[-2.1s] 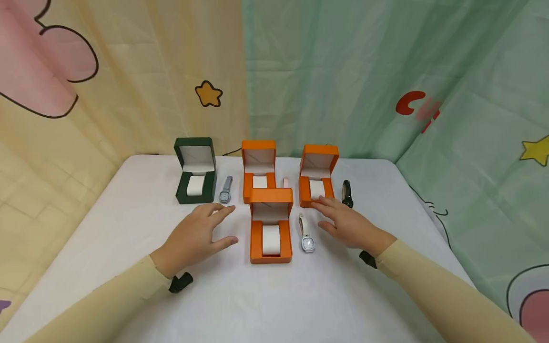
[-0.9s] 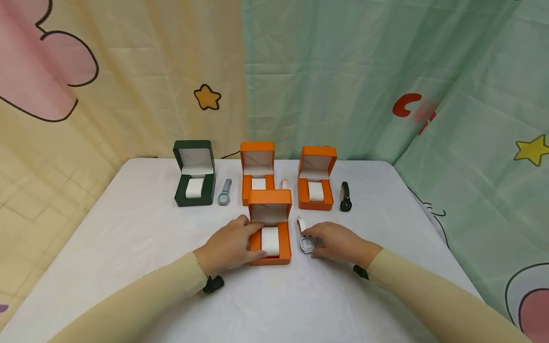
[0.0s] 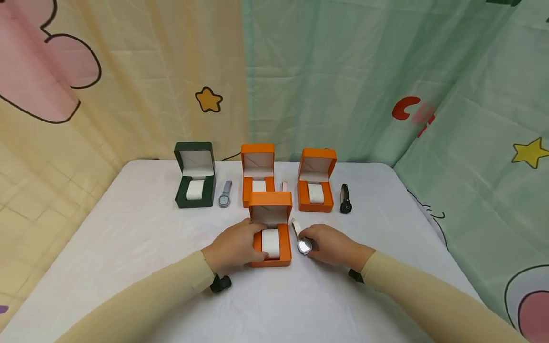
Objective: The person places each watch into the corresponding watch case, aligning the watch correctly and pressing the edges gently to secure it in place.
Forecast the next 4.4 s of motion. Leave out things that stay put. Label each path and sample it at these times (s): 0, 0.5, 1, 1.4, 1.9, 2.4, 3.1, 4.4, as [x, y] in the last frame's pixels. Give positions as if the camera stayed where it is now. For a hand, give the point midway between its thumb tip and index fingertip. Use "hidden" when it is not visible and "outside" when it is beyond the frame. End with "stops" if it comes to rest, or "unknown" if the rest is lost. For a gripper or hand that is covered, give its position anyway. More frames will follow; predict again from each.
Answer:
white wristwatch: [304, 243] [304, 243] [306, 240] [307, 237] [310, 225] [307, 214] [299, 207] [289, 210]
white watch cushion: [270, 242] [270, 241] [271, 239] [269, 238] [267, 231] [266, 212] [269, 206] [272, 204]
left hand: [265, 244] [265, 243] [266, 241] [264, 240] [262, 234] [260, 213] [262, 205] [266, 202]
right hand: [302, 250] [302, 250] [304, 247] [306, 245] [309, 232] [306, 221] [296, 213] [287, 215]

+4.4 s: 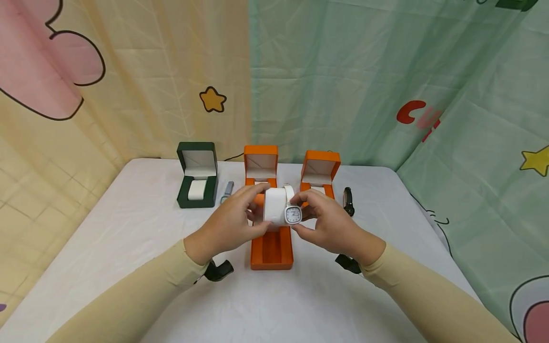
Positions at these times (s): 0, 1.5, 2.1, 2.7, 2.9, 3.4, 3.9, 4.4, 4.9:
right hand: [290, 218] [289, 216] [289, 215] [290, 212] [289, 213] [285, 210] stops

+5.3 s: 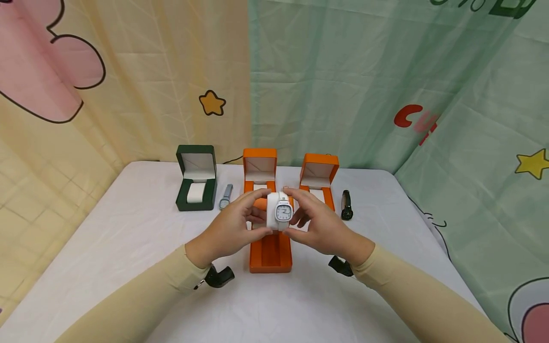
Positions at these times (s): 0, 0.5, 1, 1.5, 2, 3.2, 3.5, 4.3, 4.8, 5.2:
white wristwatch: [283, 212] [283, 212] [280, 214] [282, 216] [282, 217] [276, 221] [275, 227] [274, 239] [274, 243] [273, 245]
white watch cushion: [276, 211] [276, 211] [278, 213] [279, 215] [279, 216] [275, 221] [274, 227] [273, 240] [273, 244] [272, 247]
left hand: [270, 212] [270, 212] [271, 214] [273, 216] [273, 217] [268, 222] [267, 227] [265, 241] [265, 245] [265, 248]
right hand: [280, 212] [280, 212] [276, 213] [274, 215] [274, 216] [278, 221] [278, 228] [277, 242] [276, 246] [275, 248]

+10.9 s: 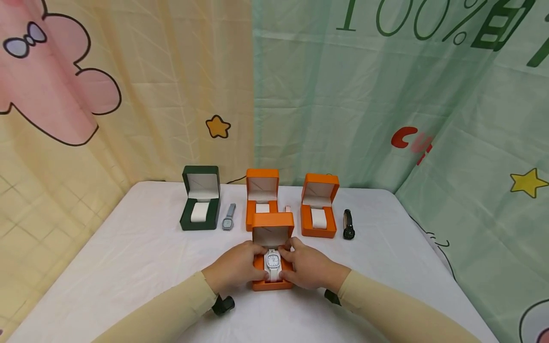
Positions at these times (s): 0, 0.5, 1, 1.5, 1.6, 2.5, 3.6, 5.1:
left hand: [267, 268] [267, 268] [267, 268] [267, 268] [267, 268] [257, 256] [257, 221] [256, 227]
right hand: [277, 266] [277, 266] [277, 266] [277, 266] [277, 266] [283, 256] [284, 218] [284, 223]

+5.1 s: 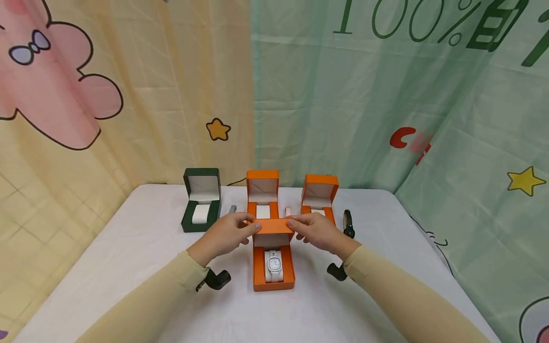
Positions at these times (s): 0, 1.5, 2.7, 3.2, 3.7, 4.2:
left hand: [256, 227] [257, 234] [257, 244] [258, 247] [258, 249] [258, 254]
right hand: [284, 223] [285, 231] [284, 240] [284, 243] [285, 247] [286, 252]

